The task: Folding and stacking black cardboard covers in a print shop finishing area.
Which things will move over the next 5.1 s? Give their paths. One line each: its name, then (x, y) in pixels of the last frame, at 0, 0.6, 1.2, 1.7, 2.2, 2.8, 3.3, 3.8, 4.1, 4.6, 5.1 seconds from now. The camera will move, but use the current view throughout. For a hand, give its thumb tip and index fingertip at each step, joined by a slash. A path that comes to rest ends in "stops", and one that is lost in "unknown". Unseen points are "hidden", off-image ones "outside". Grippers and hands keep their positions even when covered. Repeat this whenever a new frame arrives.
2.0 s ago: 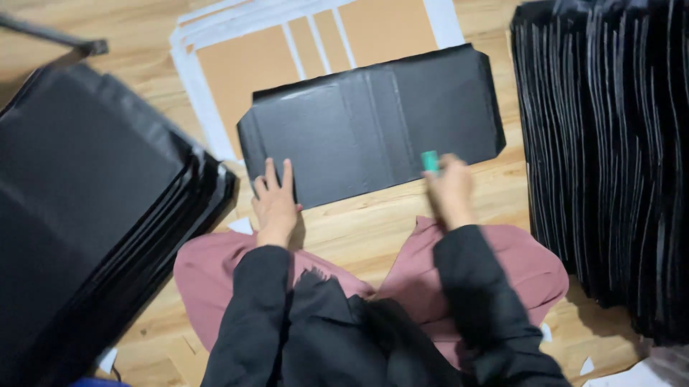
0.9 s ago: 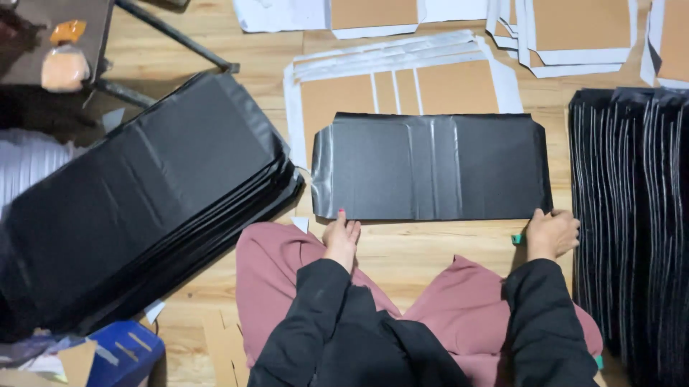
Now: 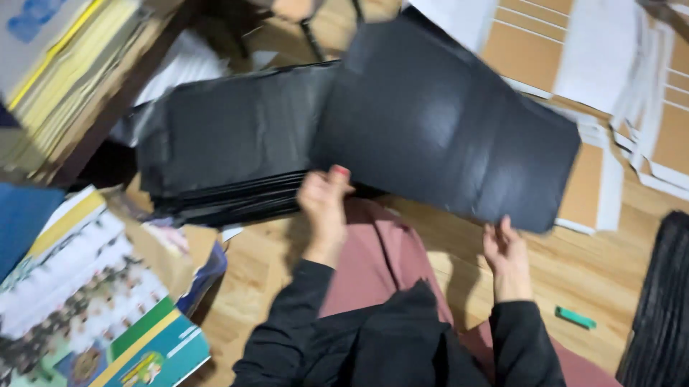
black cardboard cover: (452, 134) (301, 130) (287, 115) stops
black cardboard cover: (581, 183) (581, 183) (528, 151) (578, 170) (562, 279) (592, 212) (575, 228) (542, 218) (535, 229) (533, 223) (524, 222)
small green creasing tool: (576, 318) (576, 318) (576, 318) (576, 318) (576, 318) (576, 318) (576, 318) (585, 313) (445, 239) (645, 309) (651, 324)
left hand: (343, 169)/(337, 181) (194, 182)/(187, 191) (430, 196)/(418, 158) (493, 187)/(513, 181) (471, 275)/(489, 274) (502, 169)/(522, 152) (496, 180)/(515, 157) (433, 230)/(460, 201) (426, 222)/(456, 203) (423, 229)/(452, 202) (427, 237)/(446, 203)
right hand: (508, 221)/(504, 226) (386, 160)/(393, 169) (532, 217)/(532, 203) (572, 234)/(583, 223) (624, 347)/(601, 321) (667, 218)/(679, 203) (647, 203)/(653, 195) (595, 331)/(598, 319) (452, 253)/(460, 249) (630, 319)/(647, 326) (623, 315)/(646, 324)

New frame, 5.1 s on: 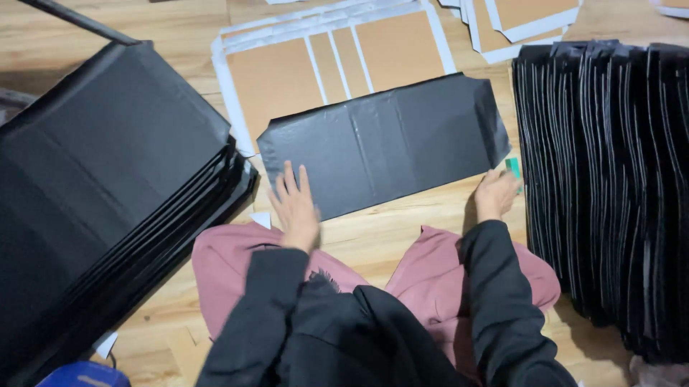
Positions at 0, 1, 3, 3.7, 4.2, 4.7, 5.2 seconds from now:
black cardboard cover: (382, 145) (389, 148) (96, 188) stops
black cardboard cover: (337, 65) (337, 65) (337, 65) (355, 79) (348, 84) (427, 136) (448, 155)
small green creasing tool: (514, 170) hidden (525, 182) stops
left hand: (305, 215)/(301, 174) (312, 201)/(312, 207) unknown
right hand: (493, 174)/(511, 172) (515, 171)/(520, 175) (271, 159)/(276, 157) (370, 141)/(368, 135) (374, 134)/(372, 125) (478, 163)/(475, 154) (520, 131)/(515, 131)

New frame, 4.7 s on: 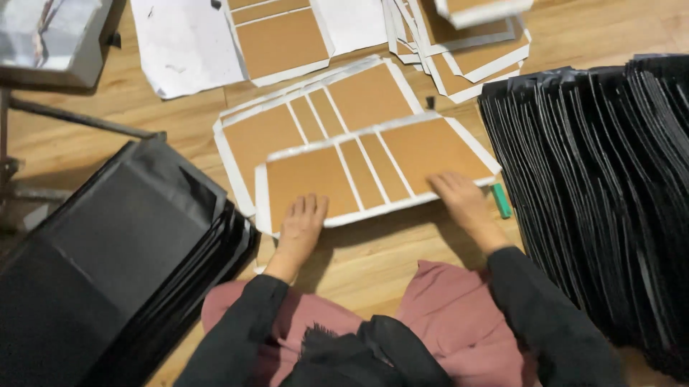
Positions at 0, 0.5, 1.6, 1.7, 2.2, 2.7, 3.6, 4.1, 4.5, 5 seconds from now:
black cardboard cover: (375, 172) (394, 189) (352, 177) (344, 180) (345, 191) (347, 187) (348, 192) (349, 189) (344, 191) (375, 176)
small green creasing tool: (502, 200) (502, 200) (502, 200) (502, 200) (363, 218) (464, 187) hidden hidden hidden hidden
left hand: (318, 208)/(322, 196) (297, 221)/(310, 209) (332, 219)/(339, 183) (332, 241)/(339, 199) (320, 253)/(316, 211) (324, 249)/(312, 207) (330, 257)/(315, 219) (315, 248)/(322, 227) (328, 257)/(321, 250) (292, 233)/(291, 247)
right hand: (432, 187)/(428, 179) (462, 154)/(458, 155) (405, 131)/(404, 110) (434, 159)/(447, 133) (371, 224)/(376, 222) (456, 198)/(469, 191) (369, 223)/(376, 227) (449, 177)/(462, 184) (444, 177)/(453, 182) (489, 199)/(497, 207)

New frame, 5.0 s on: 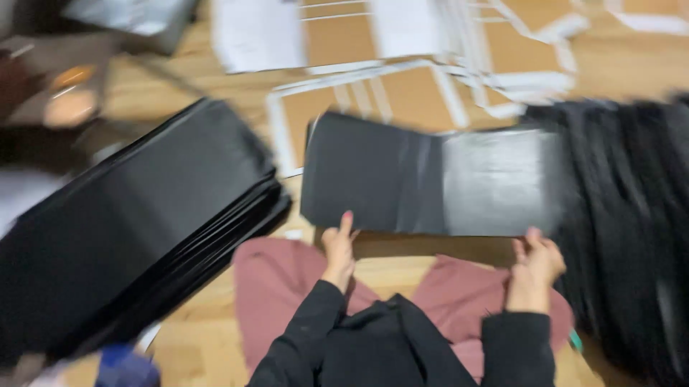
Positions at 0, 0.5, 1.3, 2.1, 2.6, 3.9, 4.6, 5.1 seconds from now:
black cardboard cover: (431, 181) (77, 155) (131, 205) stops
black cardboard cover: (371, 97) (371, 97) (358, 107) (424, 243) (432, 195) (402, 176) (396, 178) (392, 183)
left hand: (344, 216)/(339, 230) (14, 304)/(2, 324) (252, 212)/(221, 193) (366, 272)/(378, 260) (359, 194)/(363, 185) (328, 230)/(322, 222) (330, 236)/(323, 215) (322, 235)/(318, 218)
right hand: (537, 227)/(543, 237) (290, 149)/(298, 150) (378, 147)/(381, 152) (493, 262)/(478, 252) (507, 179)/(503, 176) (381, 296)/(380, 294) (333, 273)/(327, 265) (315, 269)/(326, 259)

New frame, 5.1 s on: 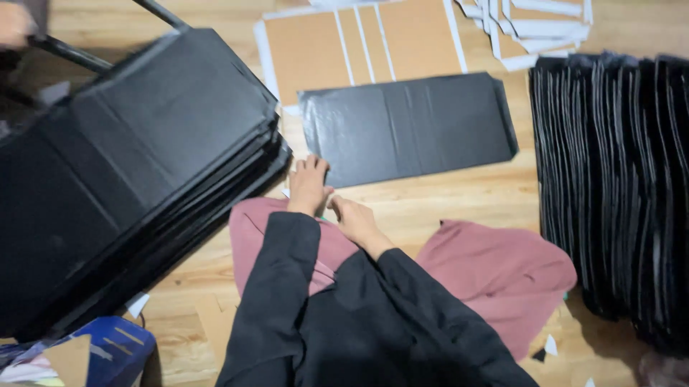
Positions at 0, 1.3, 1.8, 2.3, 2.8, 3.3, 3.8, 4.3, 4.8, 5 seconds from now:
black cardboard cover: (409, 129) (415, 125) (412, 127) (410, 126) (405, 130) (406, 134) (414, 138) (425, 136) (426, 133) (427, 130)
small green creasing tool: (326, 213) (484, 146) (350, 173) (555, 134) (555, 192) stops
left hand: (329, 188)/(326, 170) (321, 171)/(336, 135) (319, 179)/(334, 140) (324, 192)/(335, 141) (336, 195)/(335, 163) (328, 196)/(314, 200) (306, 187)/(305, 191) (352, 167)/(345, 167) stops
right hand: (323, 223)/(333, 213) (473, 166)/(487, 164) (348, 189)/(352, 185) (526, 160)/(539, 161) (497, 160)/(512, 164) (508, 163)/(522, 166) (522, 173)/(526, 175) (522, 181)/(519, 185) stops

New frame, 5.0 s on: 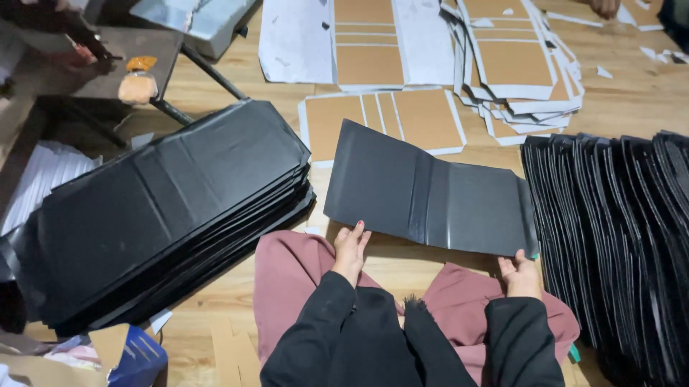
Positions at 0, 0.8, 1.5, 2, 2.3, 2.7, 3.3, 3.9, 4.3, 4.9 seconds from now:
black cardboard cover: (431, 199) (435, 181) (424, 174) (453, 124) (448, 126) (448, 138) (442, 147) (438, 147) (436, 145) (428, 145)
left hand: (362, 221)/(357, 220) (357, 218)/(355, 220) (352, 217)/(350, 220) (354, 131)/(357, 129) (350, 132)/(354, 129) (352, 138)/(351, 136) (348, 144)/(346, 141) (347, 146)/(346, 144) (341, 147)/(339, 146) (335, 151)/(330, 148)
right hand: (522, 250)/(519, 255) (526, 245)/(521, 248) (525, 229)/(518, 231) (512, 229)/(513, 218) (507, 233)/(510, 220) (507, 238)/(515, 228) (504, 238)/(511, 230) (504, 236)/(511, 227) (509, 234)/(516, 224) (504, 228)/(509, 221)

